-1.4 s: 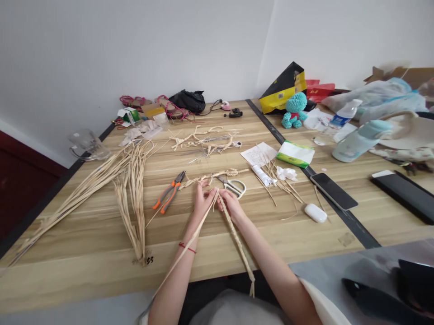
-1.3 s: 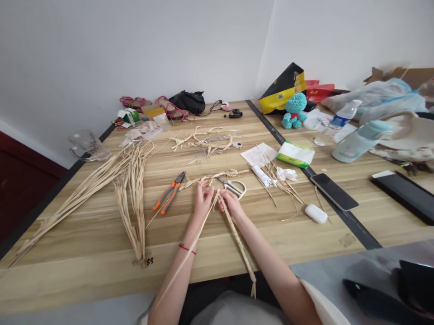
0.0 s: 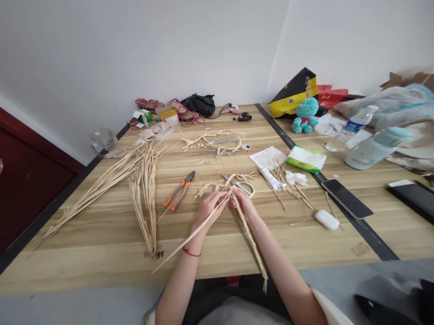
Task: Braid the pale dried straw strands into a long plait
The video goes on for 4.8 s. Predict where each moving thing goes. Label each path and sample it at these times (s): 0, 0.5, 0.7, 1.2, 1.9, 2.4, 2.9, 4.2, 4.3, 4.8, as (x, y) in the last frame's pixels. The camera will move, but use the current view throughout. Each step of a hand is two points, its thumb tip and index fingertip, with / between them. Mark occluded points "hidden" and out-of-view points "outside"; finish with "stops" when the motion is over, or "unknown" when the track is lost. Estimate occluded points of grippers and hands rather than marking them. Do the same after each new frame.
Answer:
left hand: (227, 201)/(229, 194) (224, 200)/(229, 196) (225, 200)/(229, 197) (227, 200)/(228, 197) (231, 202)/(228, 193) (225, 200)/(224, 195) (223, 197)/(221, 196) (224, 198)/(222, 198) (223, 198)/(220, 194) (220, 198)/(220, 188)
right hand: (233, 190)/(229, 189) (230, 193)/(227, 192) (232, 192)/(226, 192) (231, 192)/(227, 192) (231, 191)/(228, 194) (229, 193)/(228, 198) (225, 196)/(224, 200) (226, 198)/(224, 200) (226, 198)/(225, 200) (221, 205)/(220, 206)

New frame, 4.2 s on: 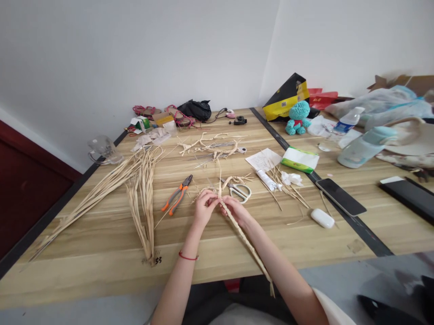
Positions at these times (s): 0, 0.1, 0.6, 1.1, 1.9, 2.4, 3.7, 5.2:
left hand: (221, 200)/(219, 200) (221, 200)/(217, 196) (218, 201)/(217, 191) (217, 197)/(214, 189) (216, 198)/(214, 188) (212, 200)/(217, 192) (219, 200)/(218, 195) (213, 196)/(211, 194)
right hand: (223, 200)/(222, 203) (223, 200)/(222, 203) (218, 208)/(217, 209) (218, 207)/(216, 208) (217, 207)/(216, 207) (215, 211)/(215, 211) (224, 199)/(223, 203) (220, 202)/(222, 205)

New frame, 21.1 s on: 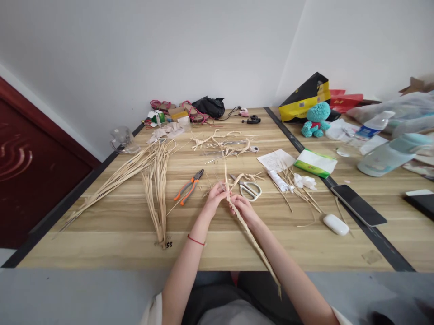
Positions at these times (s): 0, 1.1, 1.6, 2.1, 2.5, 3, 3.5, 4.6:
braided straw plait: (253, 241) (253, 237) (252, 232) (251, 232) (252, 233) (252, 241) (251, 241) (251, 236)
left hand: (229, 192)/(228, 181) (219, 187)/(224, 182) (223, 186)/(223, 186) (223, 187)/(221, 181) (223, 190)/(224, 180) (223, 196)/(225, 185) (221, 196)/(217, 192) (220, 189)/(217, 187)

